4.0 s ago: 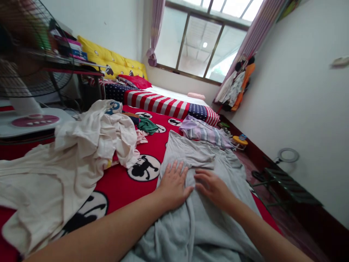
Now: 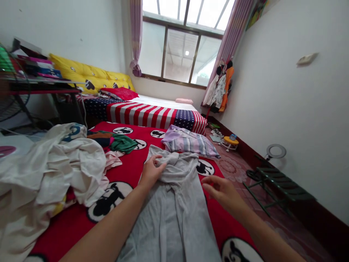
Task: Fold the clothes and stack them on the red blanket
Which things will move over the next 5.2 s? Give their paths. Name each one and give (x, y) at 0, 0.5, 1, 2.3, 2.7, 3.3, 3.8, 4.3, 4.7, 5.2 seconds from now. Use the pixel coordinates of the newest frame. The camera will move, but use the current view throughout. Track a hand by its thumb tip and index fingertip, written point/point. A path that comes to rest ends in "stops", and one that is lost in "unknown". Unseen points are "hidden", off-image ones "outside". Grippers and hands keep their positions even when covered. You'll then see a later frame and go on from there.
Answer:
grey T-shirt: (172, 204) (173, 194) (172, 193) (173, 200) (174, 212) (174, 212) (171, 188) (171, 195) (170, 230) (170, 230)
left hand: (165, 164)/(162, 157) (158, 173)/(168, 166) (160, 171)/(168, 167) (172, 174)/(165, 163) (171, 175)/(165, 163) (195, 185)/(195, 174) (206, 206)/(207, 189) (207, 204)/(207, 183) (186, 175)/(186, 168) (146, 211)/(154, 212)
right hand: (204, 185)/(201, 186) (197, 155)/(196, 154) (183, 152)/(182, 151) (186, 157)/(185, 152) (188, 197)/(188, 179) (204, 166)/(201, 164) (201, 153)/(199, 153) (198, 153)/(196, 150) (204, 206)/(198, 201) outside

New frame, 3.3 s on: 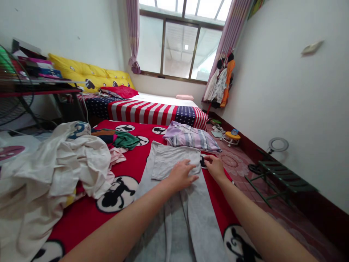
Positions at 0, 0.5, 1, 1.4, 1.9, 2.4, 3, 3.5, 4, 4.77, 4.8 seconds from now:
grey T-shirt: (177, 200) (174, 181) (174, 188) (175, 218) (175, 218) (174, 233) (174, 171) (175, 169) (175, 210) (171, 206) (171, 206)
left hand: (197, 178)/(197, 168) (208, 197)/(209, 181) (209, 194)/(209, 176) (188, 169)/(188, 162) (151, 202)/(159, 202) outside (155, 152)/(154, 154) (155, 168)/(159, 154) outside (145, 168)/(142, 177) (145, 167)/(142, 179)
right hand: (206, 160)/(203, 158) (202, 148)/(201, 148) (200, 147)/(198, 145) (206, 197)/(200, 192) outside/(234, 258) outside (203, 162)/(203, 162) (201, 165)/(198, 159) (234, 237)/(227, 223) (161, 192)/(160, 188) (160, 195)/(159, 190)

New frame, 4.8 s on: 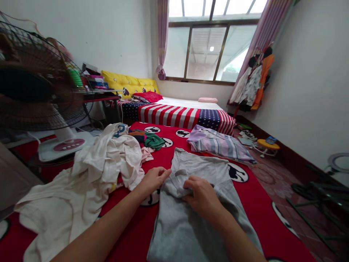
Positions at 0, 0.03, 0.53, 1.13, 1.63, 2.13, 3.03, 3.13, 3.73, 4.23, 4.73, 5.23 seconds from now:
grey T-shirt: (196, 215) (196, 215) (196, 212) (196, 211) (201, 212) (204, 216) (201, 212) (200, 212) (201, 210) (200, 214) (199, 214) (202, 213)
left hand: (172, 170)/(168, 179) (172, 170)/(167, 180) (179, 180)/(176, 181) (183, 197)/(182, 172) (171, 198)/(170, 191) (211, 200)/(223, 189) (180, 167)/(173, 169) (180, 173)/(170, 178) (185, 175)/(180, 166) (193, 194)/(194, 172) (191, 187)/(188, 183) (183, 176)/(180, 178)
right hand: (186, 198)/(185, 193) (186, 200)/(184, 195) (189, 195)/(184, 197) (195, 173)/(194, 175) (214, 162)/(212, 157) (233, 186)/(233, 186) (227, 184)/(226, 177) (227, 187)/(226, 178) (225, 174)/(226, 170) (200, 186)/(199, 181) (197, 190)/(200, 189) (217, 177)/(215, 168)

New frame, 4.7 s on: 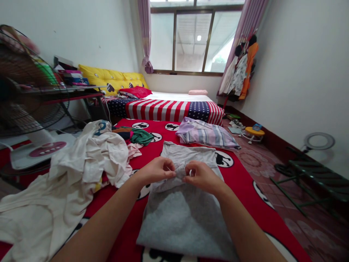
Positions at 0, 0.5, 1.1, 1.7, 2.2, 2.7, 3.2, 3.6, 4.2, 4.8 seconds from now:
grey T-shirt: (187, 200) (190, 199) (190, 197) (187, 180) (189, 182) (189, 179) (190, 179) (190, 180) (189, 190) (192, 190)
left hand: (177, 176)/(175, 173) (170, 167)/(169, 169) (172, 168)/(172, 165) (172, 153)/(165, 144) (171, 155)/(171, 146) (178, 147)/(176, 139) (167, 176)/(167, 160) (157, 202)/(163, 194) (151, 210)/(156, 207) (188, 167)/(185, 154)
right hand: (184, 178)/(187, 177) (203, 164)/(202, 157) (213, 172)/(214, 170) (207, 163)/(210, 160) (214, 167)/(207, 162) (210, 162)/(209, 148) (211, 164)/(212, 155) (219, 202)/(213, 183) (233, 220)/(226, 210) (212, 154)/(211, 152)

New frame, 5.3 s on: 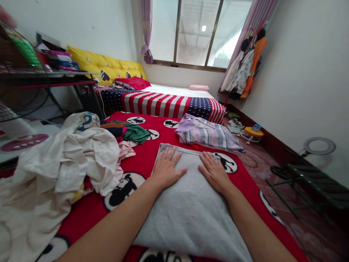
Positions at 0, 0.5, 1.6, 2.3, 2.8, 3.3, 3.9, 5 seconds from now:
grey T-shirt: (190, 202) (190, 202) (186, 187) (196, 185) (202, 183) (198, 186) (198, 184) (201, 98)
right hand: (201, 165)/(200, 155) (204, 174)/(210, 159) (195, 222)/(174, 211) unknown

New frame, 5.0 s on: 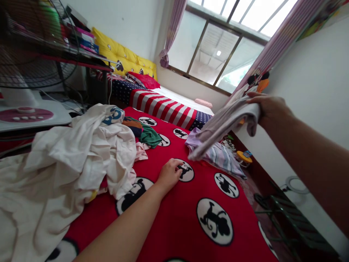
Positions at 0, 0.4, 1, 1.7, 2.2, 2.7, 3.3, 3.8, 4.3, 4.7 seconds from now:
grey T-shirt: (226, 124) (224, 139) (221, 156) stops
white shirt with blue print: (90, 146) (90, 146) (90, 146) (90, 146) (102, 147) (194, 185) (180, 190) (175, 196) (199, 197) (195, 201)
left hand: (180, 170)/(184, 165) (180, 171)/(186, 168) (180, 171)/(185, 168) (179, 173)/(185, 170) (95, 132)/(93, 133) (255, 242)/(255, 210) (167, 197)/(171, 179) (167, 174)/(155, 182) (153, 155)/(150, 151) (178, 233)/(193, 203)

